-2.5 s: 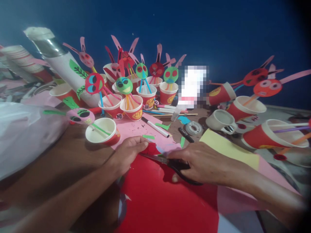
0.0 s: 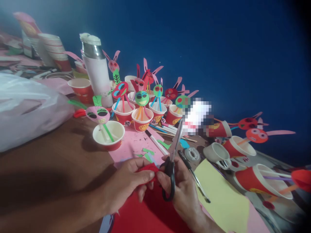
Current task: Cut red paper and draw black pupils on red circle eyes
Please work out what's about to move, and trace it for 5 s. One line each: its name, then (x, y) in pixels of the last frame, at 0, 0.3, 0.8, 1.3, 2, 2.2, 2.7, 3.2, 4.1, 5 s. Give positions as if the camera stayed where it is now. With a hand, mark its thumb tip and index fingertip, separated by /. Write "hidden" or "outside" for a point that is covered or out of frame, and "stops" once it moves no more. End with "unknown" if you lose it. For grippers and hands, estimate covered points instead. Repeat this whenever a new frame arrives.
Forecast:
black-handled scissors: (171, 163) (168, 163) (170, 165) (159, 175) (155, 179) (155, 179) (154, 179) (154, 178) (154, 179) (160, 175)
small red paper piece: (148, 169) (147, 169) (148, 164) (139, 151) (139, 157) (139, 157) (139, 157) (138, 156) (139, 157) (144, 151)
left hand: (156, 172)/(154, 175) (157, 173)/(153, 174) (156, 170)/(150, 177) (147, 158)/(144, 165) (147, 164)/(145, 169) (147, 165)/(146, 169) (147, 165)/(145, 169) (146, 164)/(144, 167) (147, 166)/(142, 165) (146, 154)/(146, 165)
right hand: (154, 177)/(163, 160) (154, 179)/(160, 162) (157, 172)/(161, 163) (157, 198)/(151, 181) (153, 207)/(147, 186) (154, 207)/(147, 187) (152, 203)/(148, 187) (154, 203)/(147, 190) (154, 201)/(147, 186) (164, 195)/(155, 188)

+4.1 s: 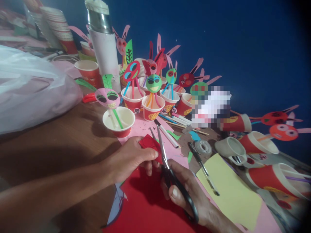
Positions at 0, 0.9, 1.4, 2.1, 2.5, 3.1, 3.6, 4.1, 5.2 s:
black-handled scissors: (167, 168) (173, 165) (179, 160) (177, 161) (174, 164) (170, 164) (170, 164) (170, 164) (169, 172)
small red paper piece: (150, 145) (157, 140) (163, 137) (165, 136) (164, 135) (158, 136) (158, 138) (156, 139) (156, 140)
left hand: (159, 155)/(154, 153) (159, 142)/(159, 154) (160, 143)/(163, 147) (171, 144)/(167, 149) (174, 141)/(168, 148) (170, 144)/(165, 150) (169, 145)/(167, 152) (165, 147)/(164, 151) (163, 153)/(161, 155)
right hand: (169, 190)/(158, 174) (181, 186)/(167, 177) (186, 184)/(168, 171) (184, 186)/(166, 170) (173, 186)/(162, 168) (175, 190)/(162, 166) (173, 192)/(161, 167) (174, 188)/(162, 174) (172, 197)/(161, 179)

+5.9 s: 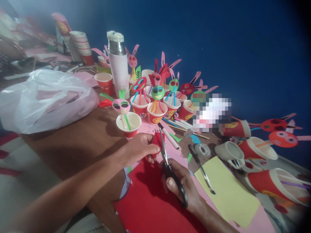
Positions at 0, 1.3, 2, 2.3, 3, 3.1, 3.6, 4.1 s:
left hand: (161, 150)/(158, 152) (157, 150)/(156, 152) (159, 147)/(153, 151) (159, 148)/(152, 151) (156, 151)/(155, 152) (157, 151)/(155, 153) (157, 151)/(153, 152) (161, 144)/(156, 148)

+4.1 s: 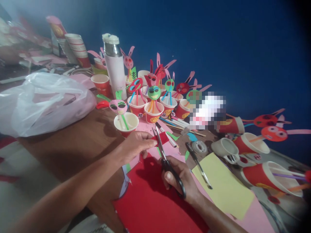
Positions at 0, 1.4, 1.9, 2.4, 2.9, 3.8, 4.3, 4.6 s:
small red paper piece: (160, 138) (158, 143) (158, 145) (161, 141) (159, 143) (155, 146) (156, 144) (156, 143)
left hand: (158, 142)/(153, 147) (156, 146)/(151, 150) (155, 148)/(149, 151) (162, 149)/(156, 149) (159, 146)/(153, 148) (153, 149)/(150, 152) (157, 146)/(150, 150) (159, 146)/(154, 150)
right hand: (165, 175)/(160, 168) (163, 179)/(158, 169) (163, 180)/(157, 169) (168, 171)/(161, 162) (165, 175)/(160, 166) (162, 181)/(157, 171) (163, 177)/(160, 169) (164, 176)/(160, 167)

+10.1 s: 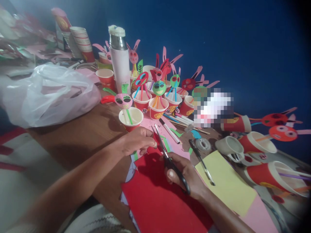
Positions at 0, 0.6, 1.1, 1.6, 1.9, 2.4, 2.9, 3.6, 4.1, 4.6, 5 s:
left hand: (157, 145)/(154, 147) (164, 141)/(153, 145) (162, 139)/(155, 144) (160, 141)/(155, 145) (160, 141)/(153, 145) (158, 142)/(153, 146) (161, 141)/(153, 145) (162, 139)/(154, 145) (160, 142)/(157, 145) (158, 142)/(152, 145) (164, 139)/(153, 145)
right hand: (168, 172)/(162, 165) (170, 168)/(165, 161) (170, 170)/(165, 163) (168, 172)/(163, 164) (168, 171)/(164, 163) (167, 172)/(162, 165) (169, 171)/(162, 164) (180, 172)/(165, 164) (175, 173)/(164, 165) stops

